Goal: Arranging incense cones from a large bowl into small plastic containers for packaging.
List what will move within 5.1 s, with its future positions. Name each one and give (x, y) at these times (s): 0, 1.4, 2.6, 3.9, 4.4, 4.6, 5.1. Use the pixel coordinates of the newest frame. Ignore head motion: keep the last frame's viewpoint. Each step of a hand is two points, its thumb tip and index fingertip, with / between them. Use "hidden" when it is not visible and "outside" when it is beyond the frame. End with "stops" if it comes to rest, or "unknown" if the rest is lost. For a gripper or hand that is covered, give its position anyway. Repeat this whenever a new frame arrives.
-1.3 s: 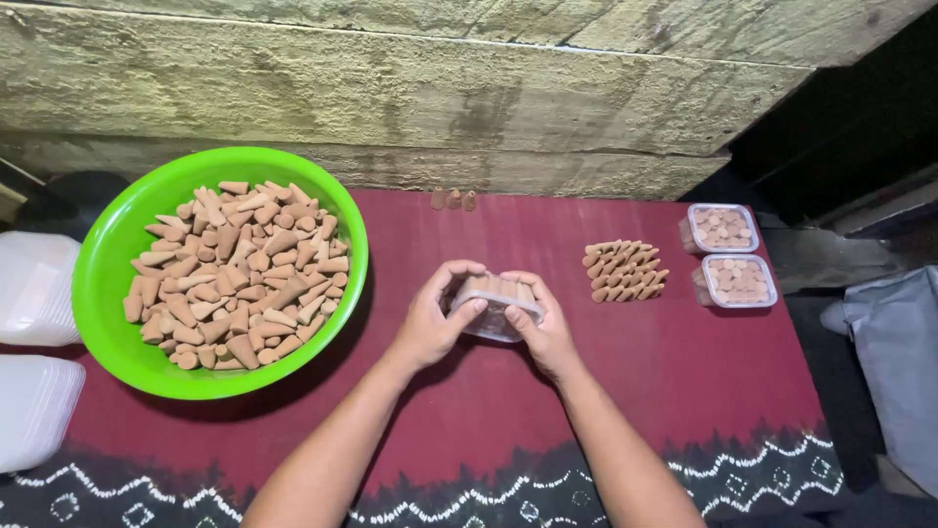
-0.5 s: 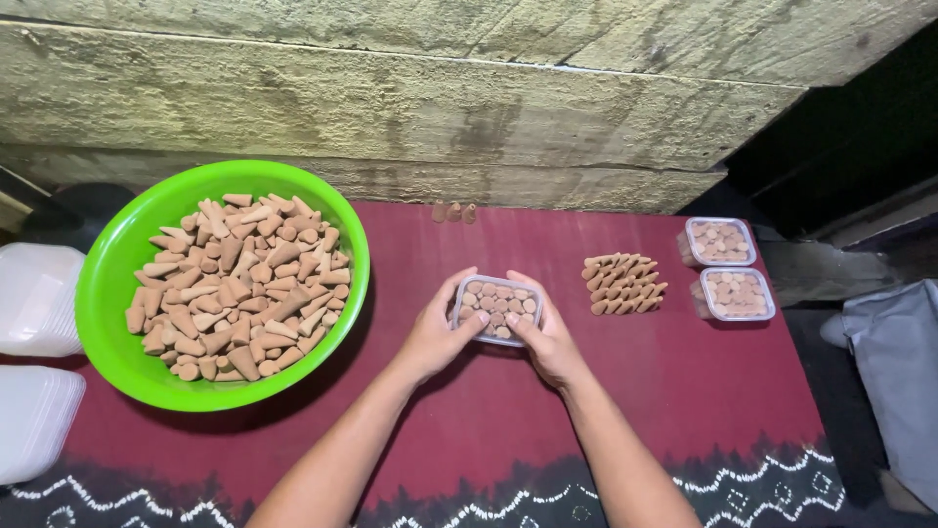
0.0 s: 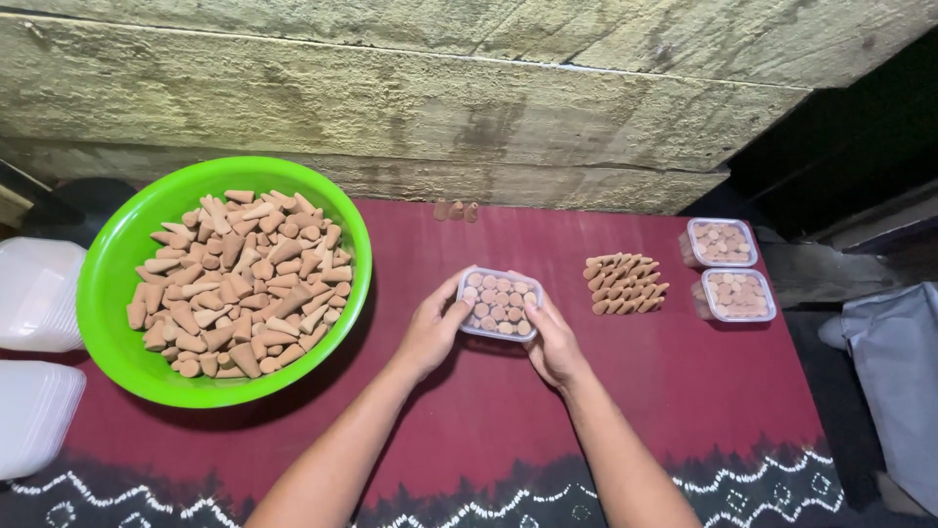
lidded clear plastic container of incense cones: (498, 305) (500, 300) (503, 325) (505, 317) (501, 316) (496, 311) (493, 307)
left hand: (472, 298)/(476, 266) (493, 320)/(477, 257) (489, 316)/(492, 275) (481, 306)/(494, 280) (478, 305)/(488, 272) (487, 319)/(478, 260) (486, 311)/(476, 259)
right hand: (526, 299)/(513, 270) (513, 316)/(519, 267) (513, 309)/(516, 290) (516, 308)/(524, 277) (526, 303)/(514, 277) (524, 306)/(517, 270) (522, 305)/(517, 270)

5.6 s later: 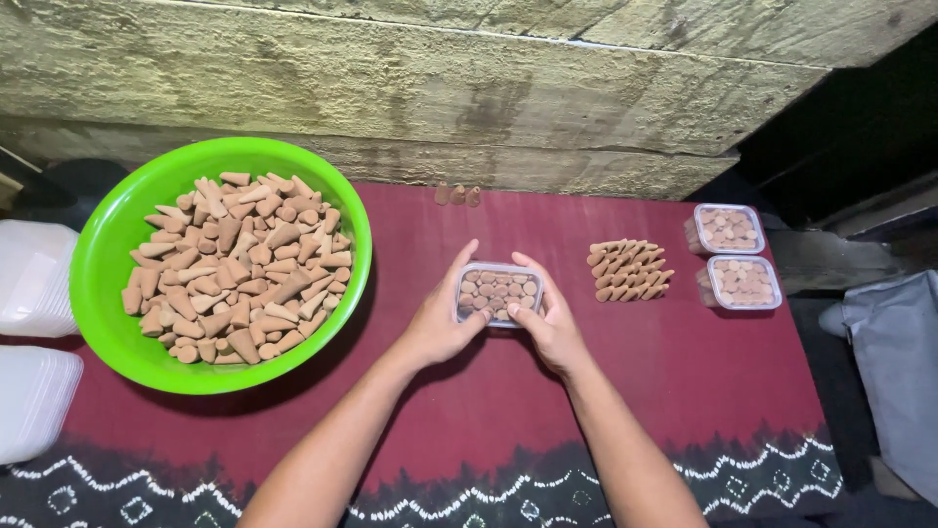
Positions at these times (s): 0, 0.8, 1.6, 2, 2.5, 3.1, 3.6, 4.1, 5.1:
lidded clear plastic container of incense cones: (498, 295) (505, 297) (503, 308) (504, 314) (500, 312) (490, 288) (500, 294) (502, 290) (525, 265)
left hand: (490, 320)/(476, 241) (478, 311)/(486, 249) (493, 308)/(493, 272) (488, 301)/(500, 274) (478, 296)/(499, 272) (455, 270)/(470, 258) (456, 277)/(469, 237) (488, 307)/(476, 279) (451, 276)/(484, 247)
right hand: (508, 308)/(517, 253) (501, 315)/(528, 249) (511, 297)/(518, 271) (512, 298)/(519, 279) (522, 299)/(513, 271) (532, 298)/(525, 252) (493, 319)/(520, 283) (518, 304)/(520, 260) (551, 296)/(525, 279)

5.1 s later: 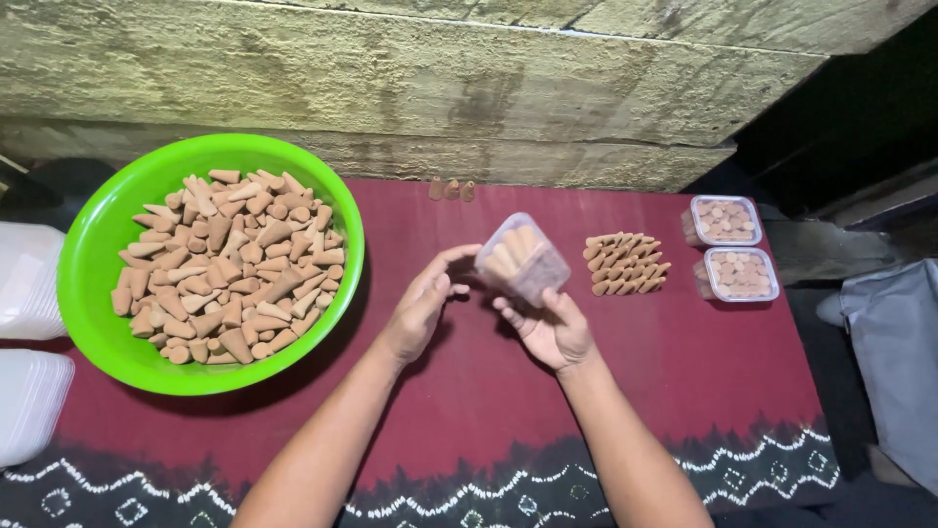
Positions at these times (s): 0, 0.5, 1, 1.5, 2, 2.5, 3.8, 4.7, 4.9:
lidded clear plastic container of incense cones: (522, 261) (516, 256) (485, 277) (514, 306) (462, 271) (533, 281) (777, 221) (601, 359) (613, 357)
left hand: (446, 273)/(480, 243) (453, 264)/(470, 248) (483, 300)/(466, 243) (517, 329)/(525, 290) (438, 258)/(466, 277) (498, 304)/(499, 246) (732, 240)/(770, 186) (558, 345)/(595, 299) (571, 373)/(618, 308)
right hand: (548, 292)/(522, 275) (541, 285)/(537, 261) (538, 297)/(526, 244) (558, 279)/(511, 257) (539, 336)/(501, 283) (555, 275)/(554, 242) (782, 247)/(828, 202) (625, 355)/(614, 330) (633, 374)/(649, 320)

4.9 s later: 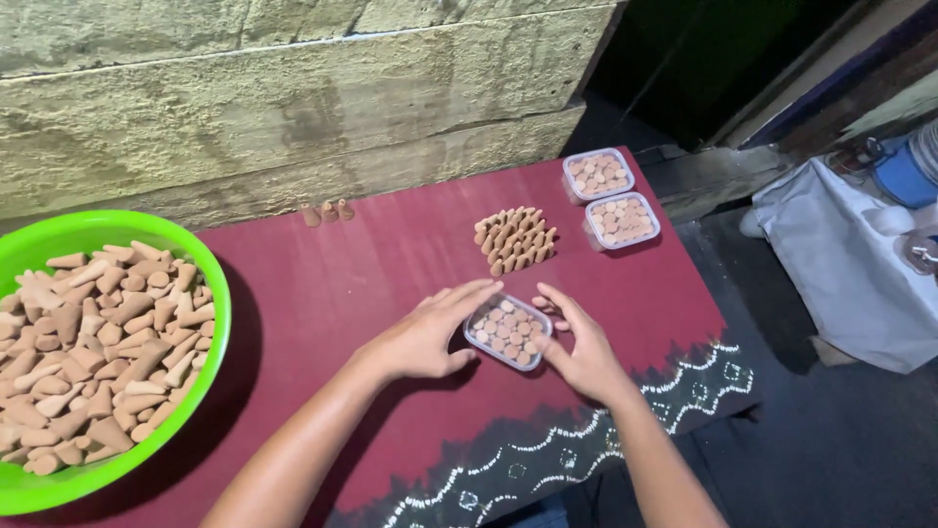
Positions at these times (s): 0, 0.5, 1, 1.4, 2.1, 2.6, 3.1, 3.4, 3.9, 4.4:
lidded clear plastic container of incense cones: (509, 331) (565, 255) (622, 154) (610, 163) stops
left hand: (470, 358)/(500, 284) (541, 289)/(545, 213) (606, 187)/(599, 121) (594, 195)/(588, 134) (591, 195)/(586, 119) (439, 203)/(450, 200) (317, 322)/(305, 351) (289, 337)/(291, 362) (219, 437)/(226, 417) outside
right hand: (535, 342)/(539, 286) (595, 290)/(610, 220) (647, 175)/(654, 125) (626, 186)/(640, 136) (629, 196)/(657, 138) (633, 199)/(618, 226) (413, 297)/(432, 324) (373, 328)/(403, 343) (350, 325)/(342, 322) (146, 346)/(137, 349)

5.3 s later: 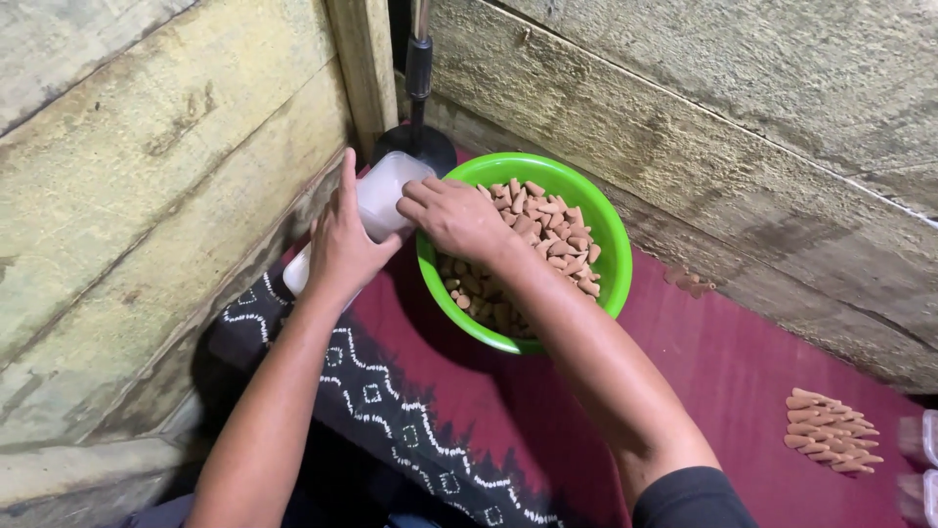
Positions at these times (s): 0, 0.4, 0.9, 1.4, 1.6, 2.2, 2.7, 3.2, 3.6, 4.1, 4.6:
empty clear plastic container: (387, 192) (436, 152) (693, 336) (738, 375) (750, 375) (782, 396) (740, 349) (753, 377) (744, 357) (719, 371) (785, 377)
left hand: (402, 234)/(347, 151) (413, 242)/(337, 147) (636, 303)/(673, 295) (724, 351)/(739, 342) (735, 350)/(750, 346) (762, 362)/(782, 360) (713, 318)/(738, 315) (720, 347)/(749, 342) (712, 328)/(738, 322) (682, 342)/(720, 333) (714, 385)/(751, 330)
right hand: (409, 212)/(412, 212) (464, 200)/(446, 188) (693, 379)/(684, 364) (739, 412)/(755, 379) (722, 425)/(732, 380) (683, 437)/(697, 393) (736, 436)/(732, 454) (681, 418)/(711, 369) (722, 430)/(718, 434) (700, 417)/(709, 396) (754, 415)/(757, 398)

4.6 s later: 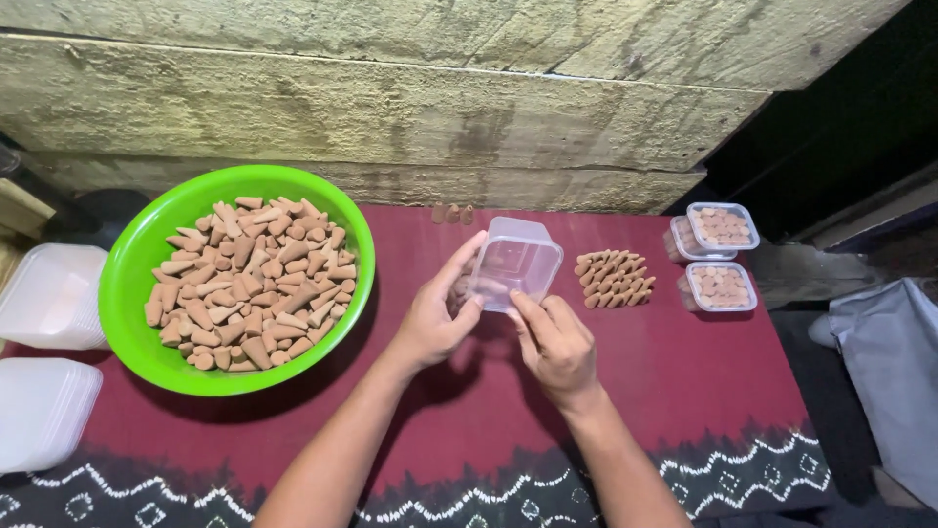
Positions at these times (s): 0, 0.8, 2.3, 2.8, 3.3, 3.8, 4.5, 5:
empty clear plastic container: (514, 267) (473, 303) (479, 294) (481, 281) (469, 276) (475, 301) (471, 288) (481, 319)
left hand: (479, 302)/(480, 238) (461, 274)/(493, 262) (448, 263)/(480, 262) (457, 266)/(475, 251) (436, 266)/(464, 241) (455, 265)/(487, 255) (439, 272)/(469, 243) (426, 266)/(457, 238)
right hand: (513, 311)/(510, 295) (496, 341)/(499, 325) (515, 319)/(508, 298) (464, 357)/(455, 306) (489, 326)/(487, 311) (493, 323)/(483, 277) (456, 388)/(432, 327) (466, 325)/(464, 295)

